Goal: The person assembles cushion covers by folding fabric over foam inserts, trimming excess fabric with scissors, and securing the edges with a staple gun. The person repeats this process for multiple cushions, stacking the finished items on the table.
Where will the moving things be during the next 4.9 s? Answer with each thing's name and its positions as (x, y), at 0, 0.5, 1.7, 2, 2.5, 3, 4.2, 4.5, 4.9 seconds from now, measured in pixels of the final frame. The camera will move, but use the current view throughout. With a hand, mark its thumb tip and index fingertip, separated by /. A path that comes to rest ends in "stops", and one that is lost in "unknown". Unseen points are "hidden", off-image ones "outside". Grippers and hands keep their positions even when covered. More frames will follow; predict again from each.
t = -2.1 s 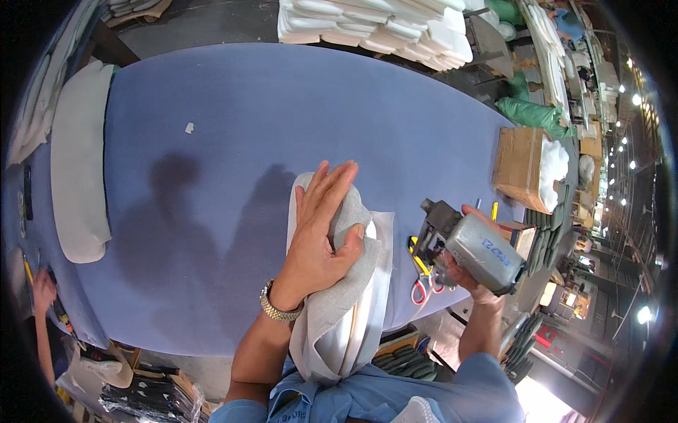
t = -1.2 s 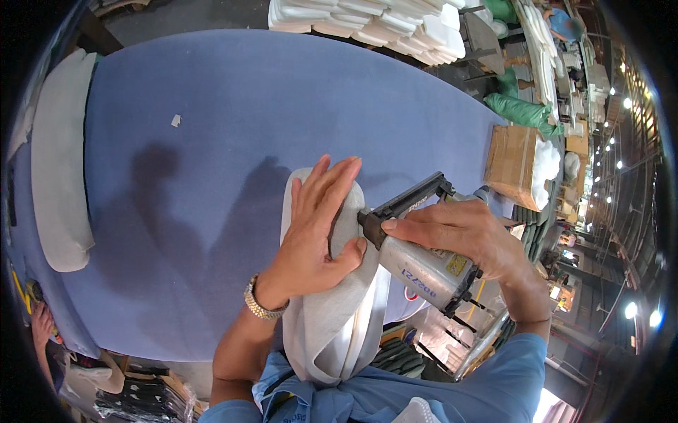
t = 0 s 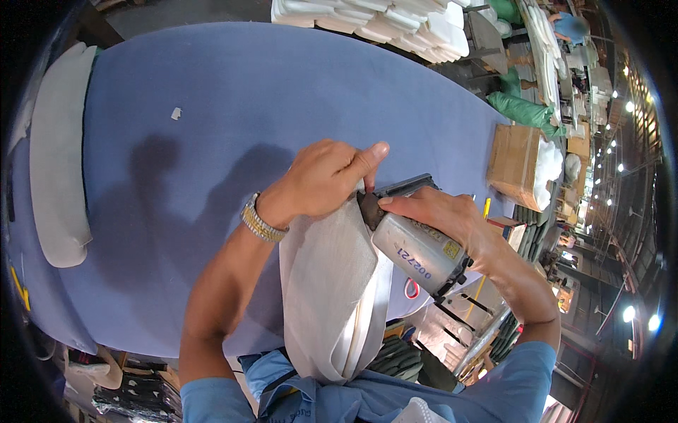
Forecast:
gray fabric-covered cushion: (334, 275) (324, 282) (324, 302) outside outside outside outside outside outside
silver pneumatic staple gun: (418, 238) (404, 235) (436, 284) (369, 277) (357, 305) stops
left hand: (381, 146)/(355, 190) (363, 130)/(343, 182) (320, 76)/(327, 166) unknown
right hand: (414, 288)/(381, 201) (403, 289)/(363, 192) (418, 293)/(434, 245) (360, 278)/(374, 250) (510, 419)/(484, 399) outside outside/(264, 353) outside outside

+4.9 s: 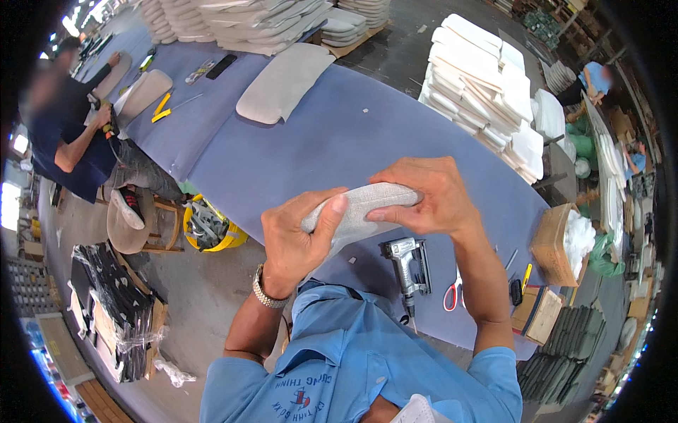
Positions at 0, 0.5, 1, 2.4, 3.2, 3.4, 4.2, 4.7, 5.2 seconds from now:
gray fabric-covered cushion: (360, 208) (390, 191) (429, 200) (306, 224) (278, 216) (294, 187) (221, 154) (237, 152) (327, 190)
left hand: (346, 202)/(338, 193) (390, 213)/(373, 161) (426, 207)/(414, 179) (279, 185)/(265, 177) (199, 186)/(211, 200) (222, 160)/(233, 176) (192, 112)/(217, 90) (235, 201)/(235, 165) (335, 129)/(326, 149)
right hand: (370, 216)/(377, 188) (384, 200)/(407, 163) (439, 150)/(441, 171) (369, 191)/(355, 192) (380, 193)/(372, 193) (361, 170)/(388, 143) (204, 167)/(219, 124) (234, 162)/(246, 167) (397, 118)/(390, 130)

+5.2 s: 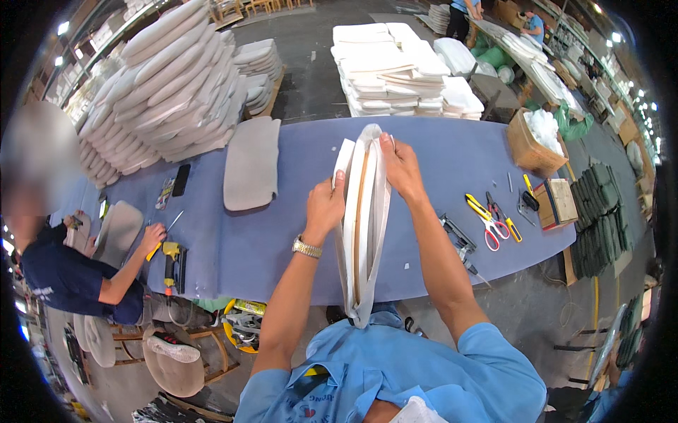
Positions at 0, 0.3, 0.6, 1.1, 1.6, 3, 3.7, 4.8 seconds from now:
gray fabric-covered cushion: (362, 222) (375, 219) (395, 230) (394, 203) (405, 194) (400, 177) (425, 150) (385, 217)
left hand: (340, 171)/(338, 193) (381, 170)/(372, 170) (404, 166)/(406, 154) (398, 157)/(401, 152) (404, 157)/(408, 153) (388, 153)/(388, 158) (410, 136)/(406, 144) (428, 213)/(411, 183)
right hand: (382, 135)/(378, 148) (393, 151)/(386, 163) (411, 158)/(405, 166) (410, 162)/(405, 169) (417, 162)/(419, 155) (410, 159)/(403, 166) (432, 164)/(430, 138) (396, 143)/(407, 162)

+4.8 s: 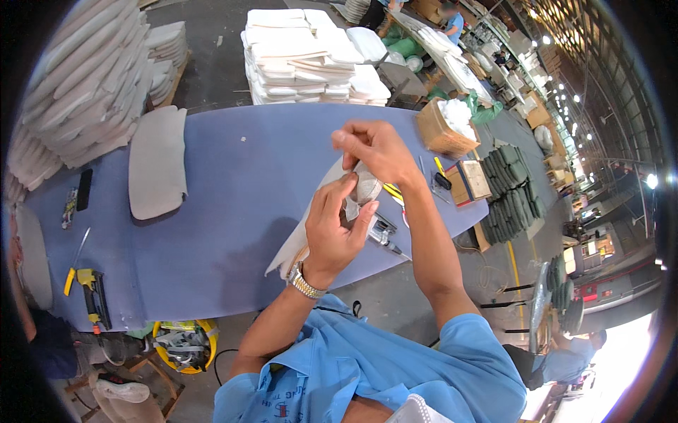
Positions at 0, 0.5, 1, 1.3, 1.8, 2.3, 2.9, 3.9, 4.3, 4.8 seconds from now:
gray fabric-covered cushion: (328, 211) (334, 211) (344, 193) (338, 188) (327, 188) (330, 184) (318, 194) (302, 180) (319, 207) (324, 179)
left hand: (375, 204)/(358, 175) (377, 179)/(360, 148) (377, 168)/(366, 135) (343, 173)/(347, 144) (314, 115)/(297, 142) (330, 148)/(304, 154) (313, 173)/(300, 160) (295, 97)/(302, 118) (302, 143)/(299, 151) (304, 159)/(303, 137)
right hand: (339, 133)/(347, 152) (382, 113)/(364, 109) (378, 130)/(364, 119) (344, 157)/(363, 133) (343, 170)/(347, 147) (345, 166)/(352, 142) (321, 193)/(324, 142) (314, 142)/(307, 144) (323, 169)/(319, 167) (314, 151)/(314, 155)

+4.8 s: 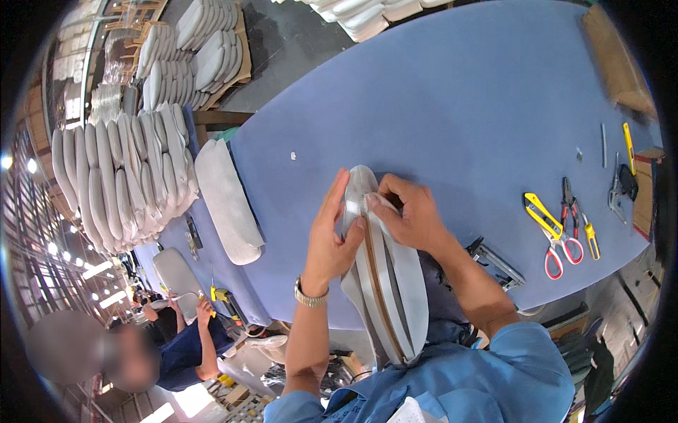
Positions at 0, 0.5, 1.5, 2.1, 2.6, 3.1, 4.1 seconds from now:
gray fabric-covered cushion: (381, 270) (385, 266) (388, 275) (352, 261) (351, 271) (370, 269) (357, 240)
silver pneumatic staple gun: (490, 264) (490, 264) (490, 264) (490, 264) (490, 264) (487, 245) (400, 226)
left hand: (356, 221)/(348, 175) (356, 212)/(362, 191) (367, 195)/(380, 194) (338, 238)/(353, 239) (343, 240)/(341, 238) (374, 233)/(369, 227) (373, 236)/(364, 225)
right hand: (371, 202)/(379, 200) (374, 184)/(377, 200) (365, 209)/(378, 209) (350, 260)/(367, 267) (477, 294)/(490, 267) (463, 266)/(471, 223) (386, 247)/(370, 187)

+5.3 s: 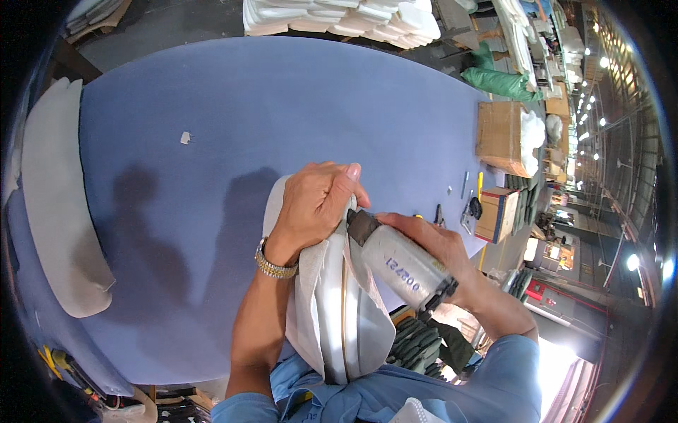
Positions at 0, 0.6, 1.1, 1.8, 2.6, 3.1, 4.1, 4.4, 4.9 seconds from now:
gray fabric-covered cushion: (334, 280) (328, 295) (344, 307) (306, 310) outside outside outside outside outside
silver pneumatic staple gun: (403, 264) (396, 239) (382, 242) (384, 247) (389, 271) stops
left hand: (356, 166)/(355, 201) (340, 146)/(355, 128) (336, 144)/(337, 117) (332, 170)/(295, 153) outside outside outside outside unknown
right hand: (397, 295)/(383, 214) (398, 267)/(367, 198) (375, 260)/(360, 209) (362, 260)/(373, 230) outside outside outside (344, 286)/(339, 272) (405, 255)/(414, 244)

